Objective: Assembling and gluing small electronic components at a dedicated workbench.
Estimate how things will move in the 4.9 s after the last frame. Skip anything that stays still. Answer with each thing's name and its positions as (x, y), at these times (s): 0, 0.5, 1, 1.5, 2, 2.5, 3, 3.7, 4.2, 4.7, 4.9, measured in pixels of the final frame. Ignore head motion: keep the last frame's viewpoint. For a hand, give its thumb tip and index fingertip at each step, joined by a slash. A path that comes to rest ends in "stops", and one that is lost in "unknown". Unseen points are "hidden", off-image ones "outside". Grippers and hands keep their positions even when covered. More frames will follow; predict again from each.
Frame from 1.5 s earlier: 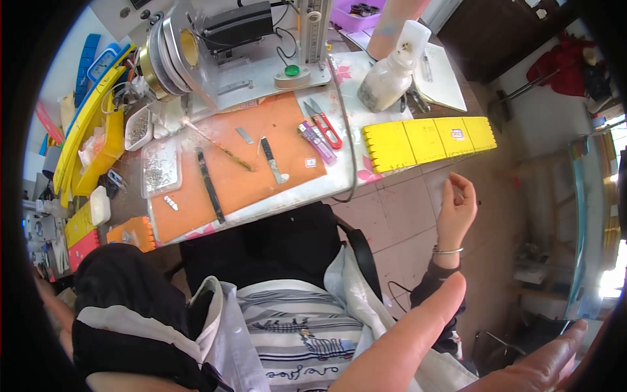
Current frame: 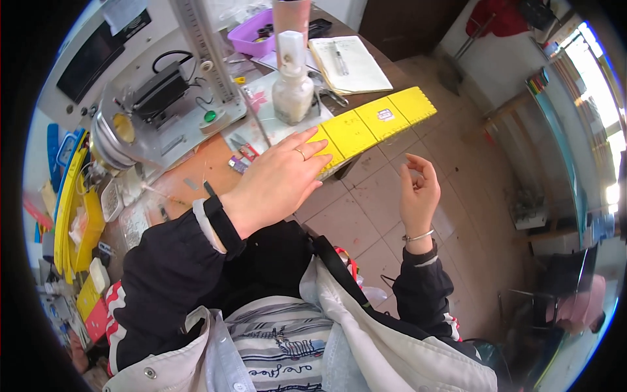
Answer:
thin clear line: hidden (385, 140) (405, 123) (474, 166) (319, 186) (209, 215) (116, 220) (108, 194) hidden hidden hidden
left hand: (316, 183)/(324, 160) (314, 185)/(325, 161) (318, 185)/(327, 159) (320, 245)/(338, 206) unknown
right hand: (404, 167)/(410, 157) (386, 142)/(390, 142) (400, 124)/(403, 129) (474, 176)/(469, 177) (325, 194)/(325, 200) (211, 218)/(214, 215) (115, 223)/(117, 203) (126, 196)/(119, 194) unknown

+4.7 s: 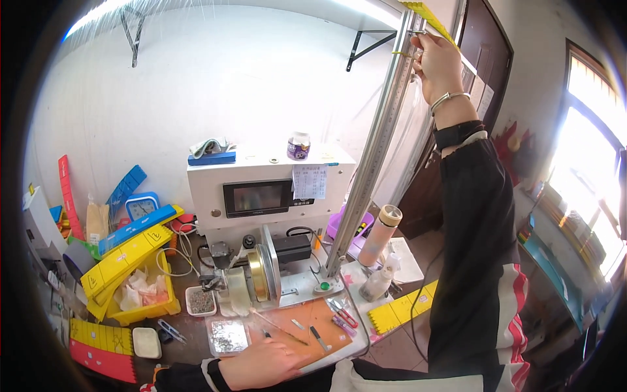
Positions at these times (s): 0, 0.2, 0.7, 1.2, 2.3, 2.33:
thin clear line: (415, 35) (411, 72) (281, 291) (276, 289) hidden hidden
left hand: (301, 375)/(304, 363) (288, 371)/(294, 356) (199, 319)/(204, 314) (187, 310)/(191, 306) (250, 273)/(251, 234) (251, 272)/(251, 233)
right hand: (420, 33)/(415, 35) (416, 75)/(410, 74) (349, 267)/(347, 264) (339, 262)/(338, 266) (265, 272)/(260, 275) (265, 272)/(258, 274)

